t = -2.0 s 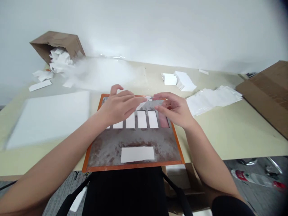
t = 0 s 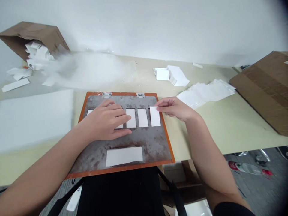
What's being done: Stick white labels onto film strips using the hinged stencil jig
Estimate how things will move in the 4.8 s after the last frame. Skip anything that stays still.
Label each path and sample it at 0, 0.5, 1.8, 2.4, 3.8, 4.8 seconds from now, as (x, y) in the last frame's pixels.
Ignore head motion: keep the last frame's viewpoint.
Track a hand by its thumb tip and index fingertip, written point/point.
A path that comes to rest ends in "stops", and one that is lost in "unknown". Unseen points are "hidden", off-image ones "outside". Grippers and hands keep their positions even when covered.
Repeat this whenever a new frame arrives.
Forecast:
gray metal stencil lid: (122, 130) (122, 130) (122, 130) (124, 130) (125, 54) (123, 70)
left hand: (130, 129)/(126, 122) (130, 128)/(125, 122) (134, 161)/(130, 143) (119, 163)/(116, 151) outside/(95, 13) (110, 49)/(106, 37)
right hand: (156, 110)/(156, 109) (155, 109)/(156, 109) (157, 105)/(157, 104) (160, 97)/(159, 97) (165, 92)/(160, 92) (158, 100)/(159, 89)

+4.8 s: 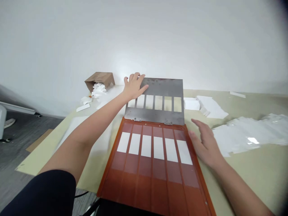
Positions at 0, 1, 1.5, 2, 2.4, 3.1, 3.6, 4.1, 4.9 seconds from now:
left hand: (147, 86)/(145, 77) (115, 143)/(113, 142) (116, 172)/(120, 145) (121, 147)/(122, 136) (122, 145)/(121, 137) (121, 158)/(120, 159) (128, 185)/(125, 157) (129, 195)/(126, 157) (129, 196)/(126, 156)
right hand: (190, 132)/(190, 120) (126, 140)/(126, 142) (126, 142)/(127, 144) (122, 142)/(126, 146) (125, 146)/(129, 147) (129, 140)/(130, 146) (129, 140)/(129, 146) (128, 140)/(128, 145) (127, 139)/(126, 129)

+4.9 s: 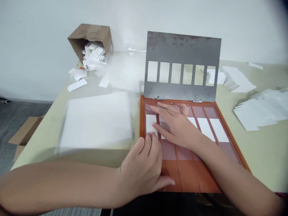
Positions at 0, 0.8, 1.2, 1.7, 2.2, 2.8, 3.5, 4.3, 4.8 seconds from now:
film strip with white label: (151, 125) (151, 124) (151, 125) (152, 125) (152, 125) (151, 124) (150, 124) (159, 121) (251, 111)
left hand: (175, 183)/(158, 141) (173, 180)/(158, 140) (173, 179)/(158, 142) (174, 178)/(158, 142) (174, 179)/(158, 141) (174, 179)/(158, 142) (172, 176)/(157, 140) (172, 165)/(162, 144) (158, 129)/(153, 119)
right hand: (156, 123)/(151, 110) (156, 115)/(153, 118) (159, 124)/(156, 128) (163, 124)/(154, 129) (163, 124)/(155, 132) (163, 128)/(154, 134) (169, 126)/(158, 128) (171, 117)/(164, 115) (260, 109)/(259, 100)

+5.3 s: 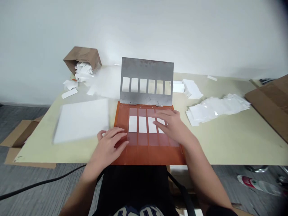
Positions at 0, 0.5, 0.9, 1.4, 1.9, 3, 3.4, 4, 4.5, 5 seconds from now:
left hand: (124, 140)/(126, 136) (127, 142)/(128, 142) (127, 137)/(126, 133) (127, 126)/(125, 123) (134, 141)/(132, 134) (143, 144)/(136, 133) stops
right hand: (155, 121)/(151, 118) (135, 124)/(137, 126) (135, 124)/(136, 127) (133, 133)/(136, 127) (135, 124)/(137, 129) (135, 121)/(136, 124) (136, 121)/(136, 124) (136, 121)/(137, 124) (135, 121)/(134, 121) (135, 120)/(131, 114)

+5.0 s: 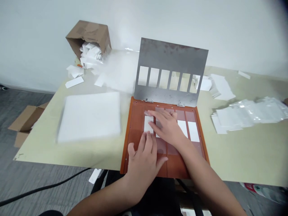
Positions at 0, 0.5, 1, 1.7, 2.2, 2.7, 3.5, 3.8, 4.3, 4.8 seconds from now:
film strip with white label: (148, 124) (149, 124) (148, 124) (148, 123) (148, 123) (148, 124) (151, 127) (155, 130) (227, 120) (225, 117)
left hand: (165, 153)/(154, 136) (165, 153)/(154, 135) (166, 153)/(153, 137) (165, 154)/(154, 137) (165, 154)/(154, 137) (165, 155)/(154, 137) (161, 155)/(153, 135) (160, 156)/(154, 136) (162, 159)/(158, 142) (165, 158)/(160, 141)
right hand: (152, 121)/(148, 113) (153, 116)/(149, 117) (154, 126)/(149, 129) (154, 125)/(149, 129) (154, 125)/(150, 129) (157, 131)/(149, 132) (156, 120)/(153, 118) (155, 121)/(154, 120) (225, 116)/(223, 109) (216, 120)/(224, 114)

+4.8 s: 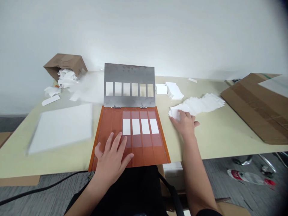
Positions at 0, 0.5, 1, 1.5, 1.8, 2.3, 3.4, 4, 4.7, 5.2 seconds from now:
left hand: (128, 151)/(126, 139) (130, 151)/(127, 138) (130, 150)/(128, 137) (130, 150)/(129, 138) (129, 150)/(127, 140) (128, 155)/(128, 152) (127, 145)/(126, 133) (129, 142)/(126, 128) (125, 131)/(120, 118) (137, 147)/(131, 136)
right hand: (172, 117)/(178, 111) (171, 119)/(176, 111) (173, 118)/(174, 114) (178, 115)/(181, 110) (173, 115)/(176, 111) (129, 125)/(130, 126) (127, 131)/(131, 129) (129, 130)/(132, 129) (129, 128)/(131, 131) (129, 126)/(133, 130)

